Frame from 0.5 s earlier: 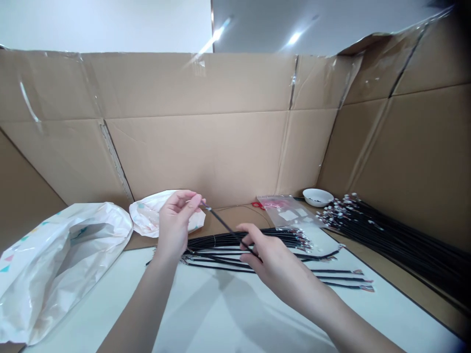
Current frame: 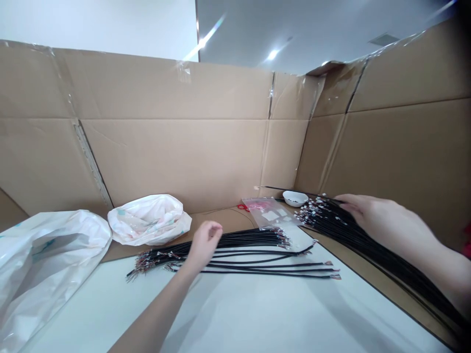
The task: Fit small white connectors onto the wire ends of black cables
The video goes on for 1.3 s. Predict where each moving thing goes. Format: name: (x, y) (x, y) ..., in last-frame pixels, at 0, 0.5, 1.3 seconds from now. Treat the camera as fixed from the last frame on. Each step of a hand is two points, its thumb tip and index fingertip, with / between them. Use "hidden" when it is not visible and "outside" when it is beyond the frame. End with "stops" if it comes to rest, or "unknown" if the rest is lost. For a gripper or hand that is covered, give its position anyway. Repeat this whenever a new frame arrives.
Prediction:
left hand: (221, 230)/(222, 232) (229, 257)/(235, 259) (195, 274)/(202, 274)

